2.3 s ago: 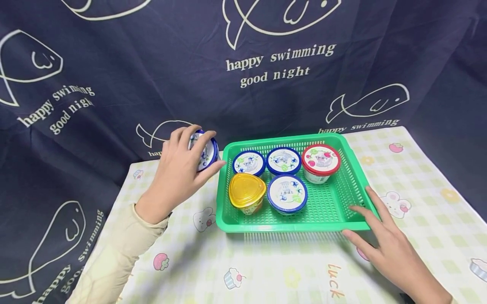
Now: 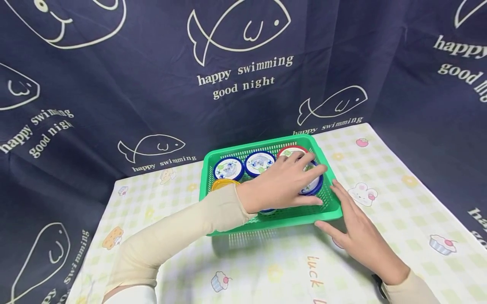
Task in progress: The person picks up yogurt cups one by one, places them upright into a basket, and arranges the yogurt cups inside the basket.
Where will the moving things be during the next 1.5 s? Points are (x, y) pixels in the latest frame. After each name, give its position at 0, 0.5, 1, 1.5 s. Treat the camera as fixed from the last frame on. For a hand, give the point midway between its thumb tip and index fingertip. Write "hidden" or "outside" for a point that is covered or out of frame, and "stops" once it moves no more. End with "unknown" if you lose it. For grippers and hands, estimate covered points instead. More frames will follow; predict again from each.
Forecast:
yogurt cup with blue-rimmed lid: (308, 178) (315, 187) (310, 189) (308, 191)
left hand: (330, 187) (336, 194) (331, 197) (329, 196)

